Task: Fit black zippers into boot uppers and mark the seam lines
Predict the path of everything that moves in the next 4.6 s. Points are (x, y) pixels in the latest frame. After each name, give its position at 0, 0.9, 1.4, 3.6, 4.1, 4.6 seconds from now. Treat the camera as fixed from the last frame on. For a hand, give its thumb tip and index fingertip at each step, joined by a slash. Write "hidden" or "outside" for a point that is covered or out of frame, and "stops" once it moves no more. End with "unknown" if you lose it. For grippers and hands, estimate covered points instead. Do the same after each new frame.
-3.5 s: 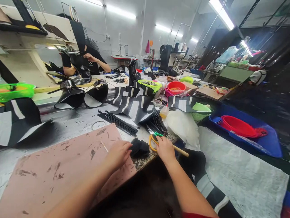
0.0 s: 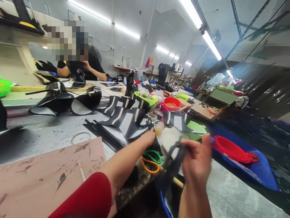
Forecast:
black zipper: hidden (91, 214) (85, 217) hidden hidden (84, 200)
black leather boot upper: (178, 122) (178, 122) (178, 122) (191, 120) (190, 93) (282, 157)
glue bottle with red nozzle: (159, 128) (159, 128) (159, 128) (159, 128) (181, 113) (158, 142)
left hand: (159, 140)/(158, 136) outside outside unknown

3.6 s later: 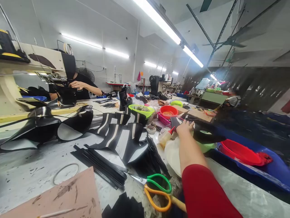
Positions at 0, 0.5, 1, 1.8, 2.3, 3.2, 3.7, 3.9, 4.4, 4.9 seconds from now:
black leather boot upper: (195, 128) (185, 102) (243, 147) outside hidden hidden hidden hidden hidden hidden
glue bottle with red nozzle: (166, 137) (183, 123) (164, 166) (161, 127) (158, 139) stops
right hand: (178, 121)/(178, 123) (196, 102)/(190, 100) unknown

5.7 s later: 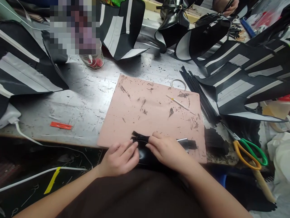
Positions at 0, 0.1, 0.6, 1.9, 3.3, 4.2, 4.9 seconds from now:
black zipper: (163, 142) (163, 141) (164, 141) (162, 137) (167, 142) (160, 136) (161, 135)
black leather boot upper: (149, 156) (149, 157) (149, 156) (159, 156) (168, 159) (164, 155) (162, 156)
left hand: (136, 151)/(138, 152) (137, 151)/(137, 151) (135, 152)/(137, 152) (153, 168)/(150, 146) (157, 176)/(160, 152) (164, 169)/(173, 149) (173, 172)/(176, 150)
right hand: (148, 144)/(151, 147) (148, 144)/(151, 146) (148, 143)/(151, 144) (160, 138)/(163, 142) unknown

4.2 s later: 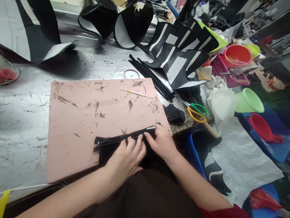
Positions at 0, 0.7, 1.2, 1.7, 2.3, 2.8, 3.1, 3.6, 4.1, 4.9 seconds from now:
black zipper: (127, 137) (127, 136) (125, 137) (125, 137) (125, 136) (126, 135) (121, 137) (122, 137) (115, 144) (116, 147)
scissors with yellow and green handles: (195, 110) (195, 110) (195, 110) (191, 109) (169, 159) (162, 154) (174, 146) (192, 116) (190, 113) (190, 113)
black leather boot upper: (136, 154) (135, 155) (133, 158) (128, 157) (130, 159) (129, 159) (127, 158) (127, 156) (131, 156) (133, 161)
left hand: (142, 166)/(143, 144) (150, 165)/(146, 142) (149, 145)/(151, 131) (153, 141)/(153, 130) (152, 144)/(151, 133) (150, 143)/(151, 133) (151, 142)/(150, 133) (150, 141)/(151, 127) (148, 135)/(142, 129) (148, 136)/(145, 133)
right hand: (148, 132)/(152, 137) (153, 132)/(155, 135) (156, 140)/(149, 134) (200, 112)/(195, 101) (162, 160)/(157, 152) (155, 151)/(153, 150) (171, 143)/(164, 142) (193, 116)/(198, 110) (170, 115)/(166, 114) (180, 115)/(172, 113)

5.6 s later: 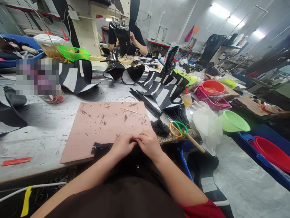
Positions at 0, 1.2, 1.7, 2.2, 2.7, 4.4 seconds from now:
black zipper: (111, 147) (118, 152) (8, 60) (102, 148) (91, 148) hidden
black leather boot upper: (127, 162) (115, 171) (48, 134) (95, 133) (98, 129) (103, 145)
left hand: (135, 142)/(137, 141) (107, 178)/(110, 159) outside (80, 158)/(83, 157) (91, 153)/(92, 152) (77, 175)/(85, 167)
right hand: (136, 138)/(135, 141) (123, 178)/(132, 181) (64, 110)/(89, 106) (116, 142)/(121, 145) (91, 148)/(94, 146) (81, 152)/(87, 153)

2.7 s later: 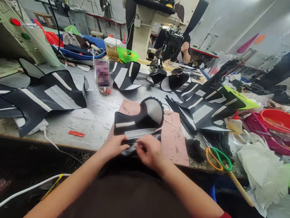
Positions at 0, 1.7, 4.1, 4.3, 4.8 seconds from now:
black zipper: (132, 142) hidden (138, 146) (139, 146) (141, 144)
black leather boot upper: (140, 126) (140, 143) (144, 139) (143, 137) (141, 136)
left hand: (128, 145)/(128, 144) (117, 161)/(122, 156) (131, 158)/(138, 148) (133, 158)/(137, 148) (137, 155)/(141, 146)
right hand: (138, 144)/(139, 143) (121, 141)/(125, 144) (138, 138)/(141, 138) (145, 136)/(148, 133) (145, 137)/(147, 134)

